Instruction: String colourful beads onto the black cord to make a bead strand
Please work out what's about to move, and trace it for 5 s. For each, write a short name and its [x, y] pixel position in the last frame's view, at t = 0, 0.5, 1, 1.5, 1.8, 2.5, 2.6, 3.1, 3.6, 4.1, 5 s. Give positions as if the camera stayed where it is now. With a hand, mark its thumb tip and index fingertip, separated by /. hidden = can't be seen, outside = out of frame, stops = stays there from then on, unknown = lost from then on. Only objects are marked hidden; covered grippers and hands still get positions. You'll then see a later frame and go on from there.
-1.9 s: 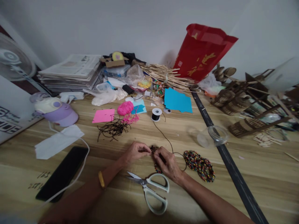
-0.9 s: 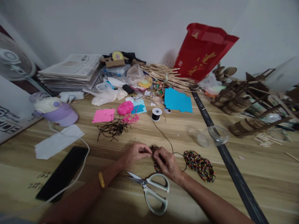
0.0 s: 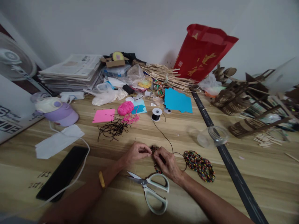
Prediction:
right hand: [156, 156]/[155, 159] [156, 156]/[155, 160] [155, 157]/[154, 159] [153, 158]/[154, 159] [153, 159]/[154, 159] [154, 158]/[154, 157] [155, 157]/[154, 158] [157, 154]/[155, 156] [157, 153]/[156, 153] [157, 154]/[155, 156] [156, 155]/[155, 158]

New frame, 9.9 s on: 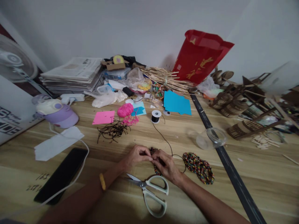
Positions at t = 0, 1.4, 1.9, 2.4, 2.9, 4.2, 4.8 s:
right hand: [153, 161]/[152, 161] [154, 159]/[153, 159] [155, 157]/[154, 158] [158, 154]/[157, 154] [157, 154]/[156, 156] [155, 158]/[155, 161] [155, 158]/[155, 161]

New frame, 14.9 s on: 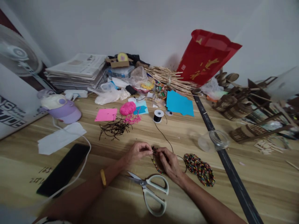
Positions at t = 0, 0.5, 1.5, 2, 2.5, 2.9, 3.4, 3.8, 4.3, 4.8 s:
black cord with colourful beads: [157, 168] [154, 162] [166, 174] [165, 173] [163, 169] [160, 167] [170, 176] [163, 165] [172, 175] [174, 176]
left hand: [153, 153]/[151, 154] [152, 153]/[150, 154] [155, 157]/[154, 158] [157, 160]/[157, 161] [156, 157]/[156, 159] [155, 158]/[155, 159] [156, 160]/[156, 161] [157, 158]/[157, 159] [156, 154]/[157, 156] [151, 148]/[156, 147]
right hand: [160, 155]/[156, 154] [154, 165]/[151, 165] [179, 175]/[175, 176] [177, 172]/[176, 172] [165, 172]/[162, 170] [163, 173]/[161, 172] [169, 163]/[168, 164] [158, 161]/[159, 161] [164, 157]/[162, 159] [169, 154]/[168, 157]

